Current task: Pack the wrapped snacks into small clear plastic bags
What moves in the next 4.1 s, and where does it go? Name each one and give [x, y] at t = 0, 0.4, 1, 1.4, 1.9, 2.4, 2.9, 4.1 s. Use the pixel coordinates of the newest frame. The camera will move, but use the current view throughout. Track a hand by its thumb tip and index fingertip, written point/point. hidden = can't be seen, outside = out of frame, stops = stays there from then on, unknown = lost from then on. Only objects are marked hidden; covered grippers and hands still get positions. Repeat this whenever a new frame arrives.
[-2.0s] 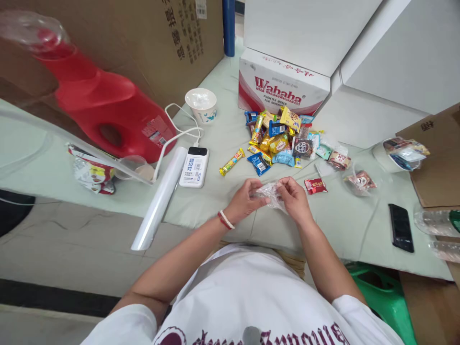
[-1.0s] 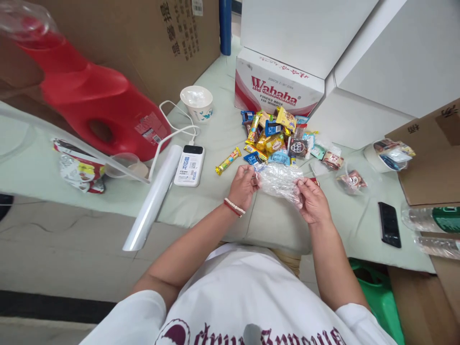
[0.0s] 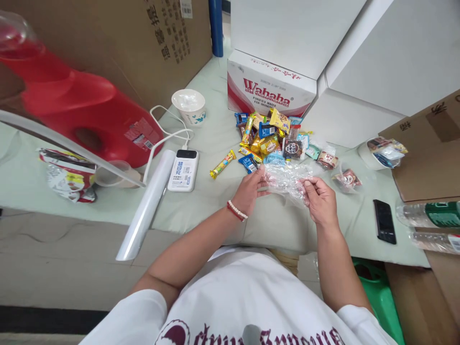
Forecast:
clear plastic wrap sheet: [286, 181] [288, 185] [281, 185] [269, 191] [274, 192] [294, 185] [269, 200] [275, 205]
left hand: [262, 163]/[267, 175] [275, 172]/[280, 179] [242, 149]/[244, 162] [242, 172]/[239, 182] [241, 180]/[236, 188] [297, 193]/[294, 175] [236, 178]/[230, 191] [260, 210]/[254, 187]
right hand: [304, 182]/[302, 182] [322, 186]/[324, 183] [326, 177]/[325, 185] [298, 178]/[300, 184] [307, 177]/[308, 183] [300, 182]/[300, 187] [305, 190]/[307, 195] [303, 151]/[306, 150]

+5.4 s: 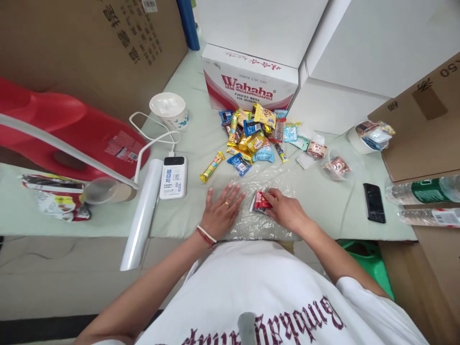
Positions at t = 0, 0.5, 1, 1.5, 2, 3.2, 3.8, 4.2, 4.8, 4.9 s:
clear plastic wrap sheet: [253, 217] [255, 214] [257, 211] [259, 200] [256, 193] [267, 199] [287, 185] [311, 175] [342, 162] [342, 162]
dark brown snack packet: [257, 204] [264, 202] [257, 208] [257, 206] [258, 206] hidden [287, 187] [310, 176] [342, 160] [342, 160]
clear plastic wrap sheet: [305, 161] [305, 161] [305, 161] [305, 161] [305, 161] [305, 161] [305, 161] [305, 161] [300, 160] [293, 164]
left hand: [237, 208]/[245, 193] [238, 209]/[242, 193] [229, 241]/[239, 228] [233, 195]/[230, 201] [235, 190]/[227, 176] [263, 200]/[255, 185] [269, 209]/[267, 191] [244, 205]/[242, 204] [239, 200]/[236, 201] [245, 196]/[241, 197]
right hand: [267, 211]/[261, 194] [274, 208]/[265, 188] [282, 238]/[276, 222] [289, 199]/[288, 204] [265, 176]/[264, 170] [283, 199]/[282, 197] [298, 188]/[296, 179] unknown

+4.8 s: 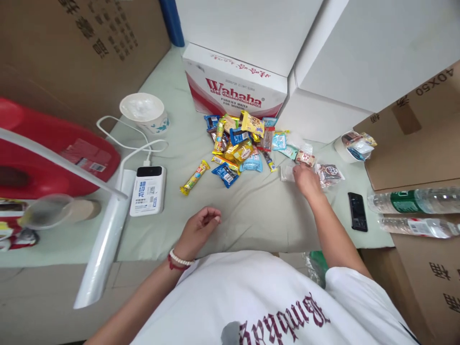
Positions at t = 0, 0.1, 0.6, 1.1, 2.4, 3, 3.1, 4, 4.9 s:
clear plastic wrap sheet: [288, 172] [281, 176] [265, 193] [263, 201] [252, 208] [241, 199] [242, 199] [250, 205] [249, 218]
left hand: [223, 217]/[220, 217] [230, 213]/[226, 213] [235, 192]/[232, 194] [248, 199]/[247, 201] [241, 202]/[236, 201] [236, 208]/[228, 199] [236, 210]/[232, 208] [250, 201]/[246, 204] [252, 201]/[248, 201]
right hand: [295, 172]/[292, 175] [287, 177]/[286, 179] [267, 195]/[272, 196] [272, 206]/[274, 204] [260, 203]/[262, 200] [256, 199]/[259, 199] [260, 196]/[264, 196] [261, 202]/[256, 199] [263, 217]/[253, 213]

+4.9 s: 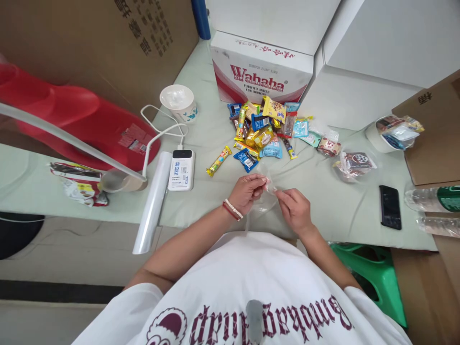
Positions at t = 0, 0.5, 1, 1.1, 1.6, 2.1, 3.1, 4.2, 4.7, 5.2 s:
clear plastic wrap sheet: [267, 196] [271, 194] [265, 186] [259, 183] [271, 180] [275, 182] [264, 192] [267, 205] [261, 197] [263, 196]
light blue snack packet: [271, 149] [271, 149] [271, 149] [271, 149] [271, 149] [271, 149] [271, 149] [276, 181] [263, 196] [264, 195]
left hand: [271, 180]/[268, 182] [273, 184]/[272, 186] [231, 167]/[229, 170] [224, 164]/[222, 163] [255, 177]/[248, 183] [262, 172]/[253, 176] [230, 175]/[230, 177] [251, 205]/[250, 182] [228, 219]/[233, 218] [246, 222]/[250, 195]
right hand: [281, 198]/[271, 194] [277, 189]/[277, 184] [296, 170]/[299, 175] [290, 168]/[293, 172] [288, 167]/[293, 173] [292, 172]/[297, 176] [274, 220]/[268, 206] [278, 189]/[276, 170] [283, 229]/[278, 223] [285, 191]/[287, 194]

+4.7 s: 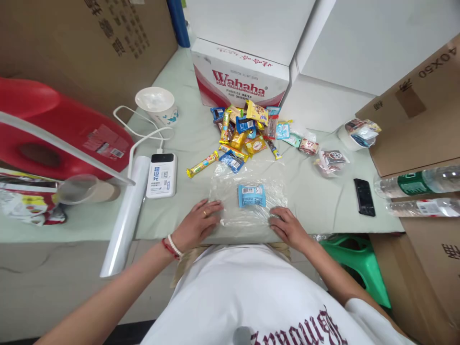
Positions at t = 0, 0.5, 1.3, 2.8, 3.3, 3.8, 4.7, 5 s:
clear plastic wrap sheet: [250, 196] [252, 194] [250, 188] [253, 188] [333, 174] [336, 164] [343, 167] [343, 167]
light blue snack packet: [252, 196] [253, 194] [250, 192] [253, 189] [333, 173] [337, 164] [344, 166] [344, 166]
wrapped brown and white snack: [309, 147] [309, 147] [309, 147] [309, 147] [309, 147] [309, 147] [343, 131] [327, 154]
left hand: [216, 222]/[222, 221] [237, 222]/[239, 194] [228, 183]/[215, 169] [253, 193]/[249, 178] [233, 208]/[233, 197] [214, 216]/[216, 212] [211, 220]/[218, 216] [211, 223]/[220, 218]
right hand: [274, 226]/[269, 220] [273, 188]/[276, 191] [258, 174]/[259, 165] [258, 189]/[253, 189] [333, 175]/[343, 167] [347, 161]/[348, 156] [341, 144]/[339, 136] [330, 164]/[326, 148]

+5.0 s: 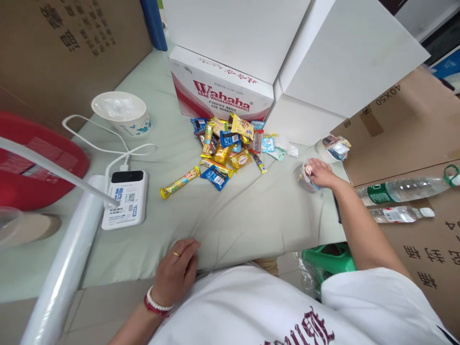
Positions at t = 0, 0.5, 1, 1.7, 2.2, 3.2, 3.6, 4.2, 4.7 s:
clear plastic wrap sheet: [324, 182] [324, 182] [324, 182] [324, 182] [324, 182] [324, 182] [324, 182] [328, 171] [343, 158]
light blue snack packet: [325, 181] [325, 181] [325, 181] [325, 181] [325, 181] [325, 181] [325, 181] [328, 171] [343, 158]
wrapped brown and white snack: [309, 170] [316, 170] [316, 170] [316, 170] [316, 170] [316, 170] [316, 170] [316, 163] [333, 152]
folded clear plastic strip: [291, 150] [281, 144] [273, 183] [235, 219] [233, 221] [231, 218] stops
clear plastic bowl of snacks: [309, 179] [309, 179] [309, 179] [309, 179] [309, 179] [309, 179] [309, 179] [316, 171] [333, 158]
left hand: [191, 255]/[202, 248] [190, 255]/[201, 247] [229, 214]/[231, 220] [214, 223]/[210, 221] [229, 211]/[228, 225] [203, 222]/[195, 226] [196, 209]/[201, 201] [227, 233]/[235, 221] [226, 233]/[233, 220]
right hand: [312, 178]/[307, 163] [281, 141]/[284, 141] [274, 190]/[270, 190] [256, 211]/[256, 213] [244, 229]/[239, 228] [255, 213]/[257, 213] [258, 216]/[261, 221] [317, 182]/[315, 181] [333, 165]/[331, 168]

